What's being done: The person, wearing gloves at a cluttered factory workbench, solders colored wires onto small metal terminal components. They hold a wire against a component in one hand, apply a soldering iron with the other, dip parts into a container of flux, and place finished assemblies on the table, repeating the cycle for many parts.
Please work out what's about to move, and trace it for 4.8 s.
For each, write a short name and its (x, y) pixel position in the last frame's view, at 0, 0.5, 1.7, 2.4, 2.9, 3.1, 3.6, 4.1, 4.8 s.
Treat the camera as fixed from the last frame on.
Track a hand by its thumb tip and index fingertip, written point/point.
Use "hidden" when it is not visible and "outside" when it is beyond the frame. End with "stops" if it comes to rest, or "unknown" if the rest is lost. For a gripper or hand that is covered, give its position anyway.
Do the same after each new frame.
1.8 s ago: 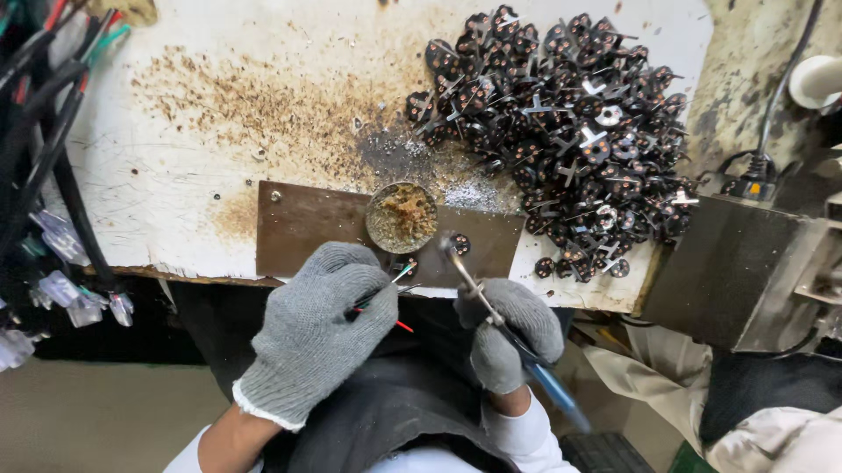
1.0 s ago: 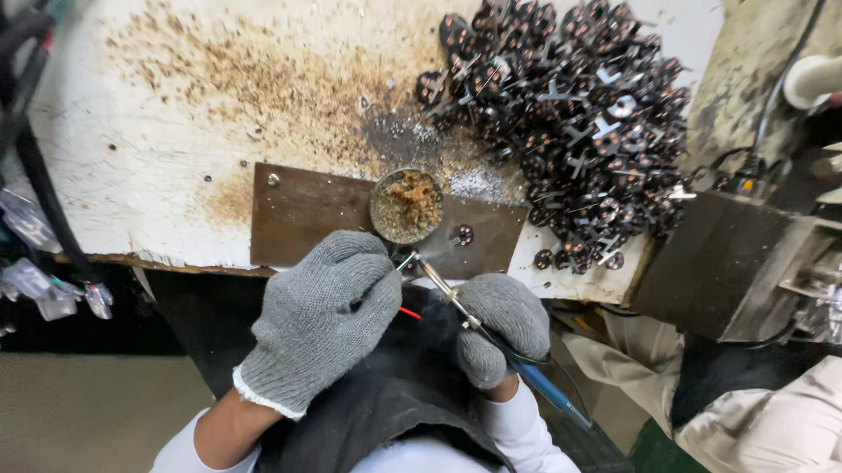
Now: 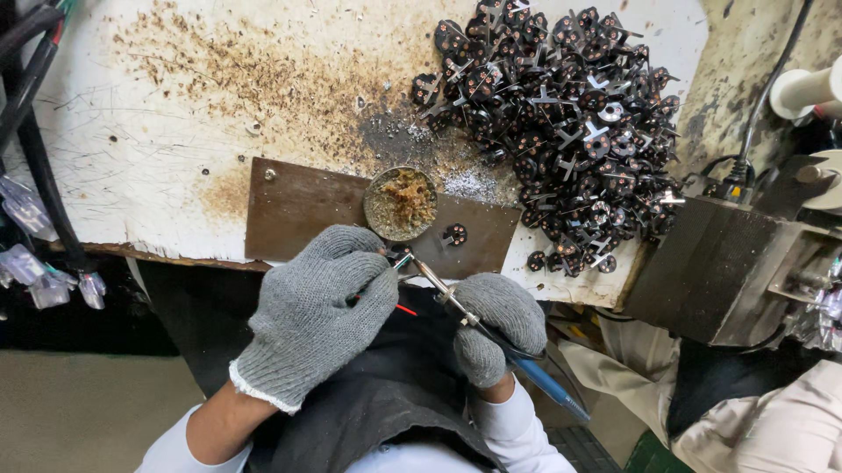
blue-handled soldering iron: (497, 339) (487, 334) (494, 338) (581, 311) (518, 293) (521, 336) (483, 328) (495, 330) (480, 341)
black cable with colored wires: (362, 294) (344, 287) (394, 296) (393, 291) (391, 292) (394, 289) (393, 304) (412, 315) (404, 313)
round black terminal disc: (400, 259) (400, 259) (400, 259) (424, 264) (420, 262) (421, 262) (429, 280) (430, 299) (419, 289)
left hand: (390, 276)/(386, 261) (378, 269)/(370, 249) (422, 282)/(411, 270) (421, 276)/(409, 268) (414, 282)/(401, 272) (412, 281)/(401, 269) (422, 310)/(413, 280) (417, 341)/(416, 315) (417, 341)/(414, 316)
right hand: (457, 318)/(458, 298) (444, 315)/(446, 291) (466, 326)/(469, 302) (557, 305)/(568, 274) (505, 286)/(523, 261) (513, 338)/(537, 305) (446, 303)/(451, 286) (448, 330)/(465, 302) (436, 336)/(453, 320)

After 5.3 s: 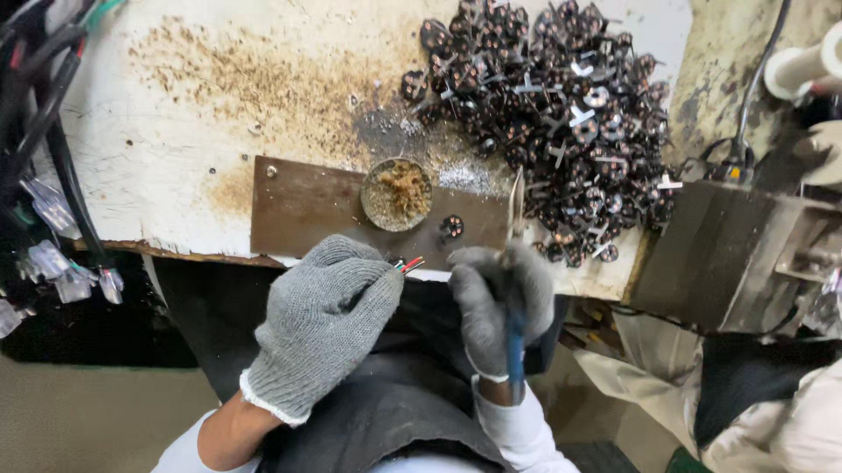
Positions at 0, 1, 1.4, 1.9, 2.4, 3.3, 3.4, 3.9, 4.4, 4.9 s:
blue-handled soldering iron: (514, 282) (429, 293) (423, 300) (433, 296) (503, 334) (495, 325) (499, 322) (510, 331) (450, 341) (475, 323)
black cable with colored wires: (382, 279) (347, 277) (358, 263) (353, 287) (364, 278) (367, 280) (369, 276) (373, 268) (377, 265) (368, 276)
round black terminal disc: (397, 265) (402, 276) (391, 276) (383, 265) (383, 260) stops
left hand: (394, 279)/(391, 268) (376, 258)/(369, 253) (368, 265)/(370, 260) (374, 281)/(364, 273) (376, 273)/(366, 268) (380, 273)/(367, 265) (382, 269)/(365, 266) (385, 276)/(367, 275) (383, 277)/(365, 275) (383, 274)/(361, 270)
right hand: (465, 276)/(511, 250) (387, 282)/(407, 276) (372, 290)/(396, 289) (401, 273)/(422, 272) (451, 293)/(457, 287) (455, 310)/(462, 286) (447, 320)/(451, 292) (456, 316)/(465, 303) (410, 329)/(428, 300) (429, 307)/(431, 288)

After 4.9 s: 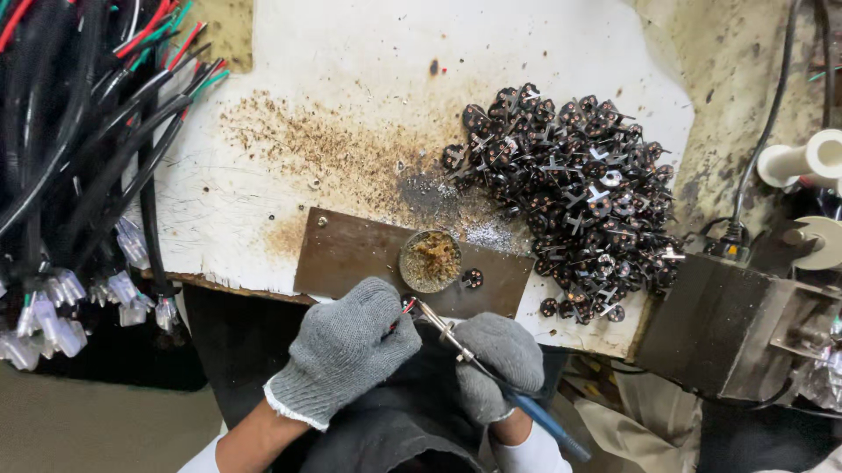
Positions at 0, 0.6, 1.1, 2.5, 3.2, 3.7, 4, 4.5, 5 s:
blue-handled soldering iron: (489, 374) (606, 396) (532, 358) (553, 287) (558, 315) (487, 348) (482, 341) (486, 342) (491, 333)
black cable with colored wires: (395, 323) (391, 315) (396, 316) (371, 297) (364, 303) (365, 316) (357, 330) (336, 374) outside
round black terminal disc: (410, 306) (413, 299) (413, 300) (390, 270) (386, 276) (388, 291) (379, 306) (383, 308) outside
left hand: (408, 322)/(389, 318) (411, 319)/(387, 317) (408, 319)/(387, 321) (391, 293)/(369, 295) (389, 294)/(364, 302) (390, 308)/(363, 314) (379, 321)/(354, 326) (321, 349)/(320, 324) outside
right hand: (448, 356)/(449, 336) (540, 340)/(555, 333) (515, 340)/(542, 310) (554, 266)/(561, 241) (537, 278)/(554, 262) (469, 310)/(477, 297) (462, 308)/(466, 292) (466, 305)/(470, 291) (472, 291)/(492, 281)

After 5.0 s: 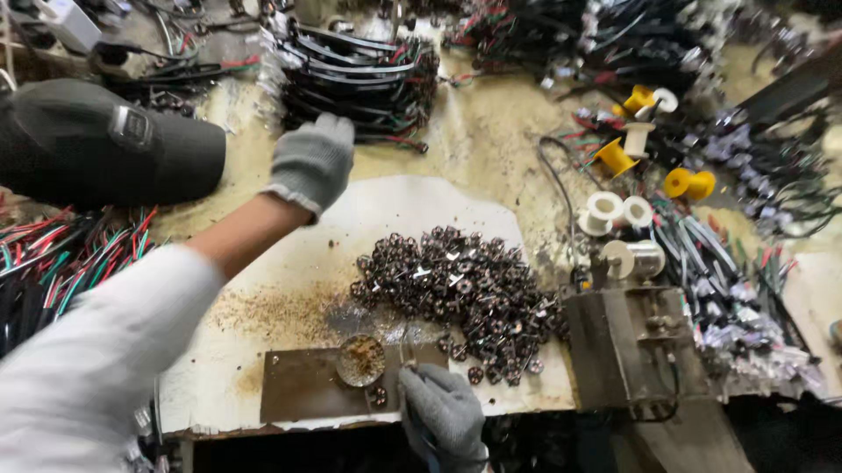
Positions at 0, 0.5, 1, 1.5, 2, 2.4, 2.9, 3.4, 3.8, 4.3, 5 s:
blue-handled soldering iron: (418, 414) (512, 423) (440, 409) (452, 419) (452, 411) (441, 418) (469, 416) (439, 439) (450, 436) (443, 433) (430, 419)
black cable with colored wires: hidden hidden (218, 294) (186, 335) stops
black cable with colored wires: hidden hidden hidden hidden hidden hidden (370, 467) (372, 443) outside outside (331, 392)
left hand: (344, 149)/(338, 143) (135, 362)/(130, 365) (154, 367)/(150, 346) outside/(245, 471) outside (24, 456)/(35, 414) outside/(383, 463) (371, 451)/(372, 447) (369, 472)/outside (387, 464)/(387, 458) (351, 383)/(345, 383)
right hand: (395, 384)/(402, 368) (447, 384)/(459, 359) (414, 382)/(414, 360) (434, 420)/(438, 384) (427, 395)/(432, 367) (419, 401)/(420, 376) (441, 419)/(452, 387) (400, 455)/(421, 405) (405, 454)/(428, 402) (403, 464)/(426, 401) (399, 399)/(402, 389)

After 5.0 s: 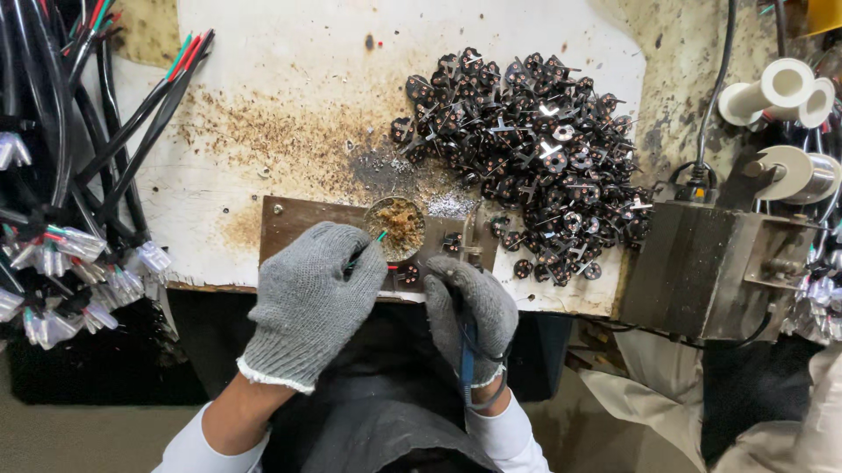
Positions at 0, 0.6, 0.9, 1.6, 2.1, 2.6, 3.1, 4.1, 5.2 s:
blue-handled soldering iron: (468, 309) (496, 345) (488, 357) (495, 340) (492, 351) (464, 357) (471, 353) (564, 325) (491, 362)
round black terminal disc: (408, 273) (408, 273) (408, 273) (408, 273) (408, 273) (408, 273) (408, 273) (391, 277) (392, 309)
black cable with colored wires: (355, 260) (373, 299) (380, 300) (384, 294) (385, 293) (387, 292) (387, 292) (386, 288) (382, 331)
left hand: (382, 254)/(374, 253) (383, 302)/(375, 289) (388, 309)/(382, 293) (389, 308)/(379, 293) (391, 311)/(381, 294) (390, 307)/(381, 287) (389, 310)/(379, 291) (392, 303)/(378, 293) (393, 364)/(386, 342)
right hand: (431, 277)/(440, 270) (467, 332)/(462, 314) (453, 338)/(455, 321) (457, 329)/(454, 319) (457, 333)/(458, 310) (438, 364)/(442, 318) (433, 366)/(446, 318) (534, 344)/(538, 313) (434, 343)/(449, 330)

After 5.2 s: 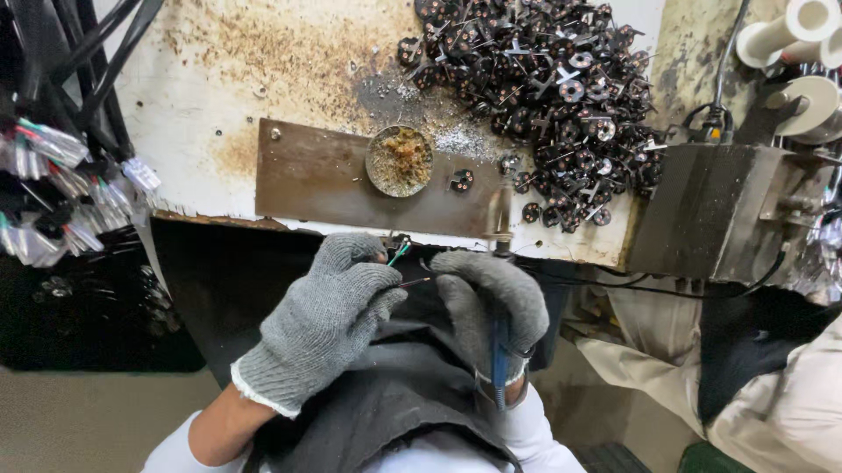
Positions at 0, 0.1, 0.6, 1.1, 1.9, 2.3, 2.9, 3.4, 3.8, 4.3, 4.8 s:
blue-handled soldering iron: (500, 300) (498, 295) (495, 285) (475, 243) (447, 261) (450, 258) (445, 256) (445, 258) (488, 284) (466, 310) (496, 312)
round black terminal disc: (397, 244) (398, 251) (415, 257) (414, 246) (413, 230) (417, 229) (397, 226) stops
black cable with colored wires: (387, 268) (389, 275) (407, 278) (366, 191) (370, 248) (373, 245) (373, 231) (374, 239) (385, 233) stops
left hand: (398, 302)/(391, 279) (401, 307)/(395, 288) (414, 293)/(407, 279) (396, 191)/(377, 196) (391, 240)/(379, 228) (397, 239)/(389, 223) (382, 232)/(371, 220) (391, 236)/(377, 227) (395, 248)/(376, 234) (394, 245)/(373, 238) (398, 251)/(379, 237)
right hand: (441, 284)/(457, 267) (444, 292)/(488, 259) (448, 275)/(486, 234) (444, 216)/(452, 205) (395, 246)/(421, 227) (393, 253)/(432, 233) (408, 236)/(419, 218) (409, 233)/(418, 223) (457, 275)/(462, 257) (431, 312)/(441, 281) (457, 291)/(459, 286)

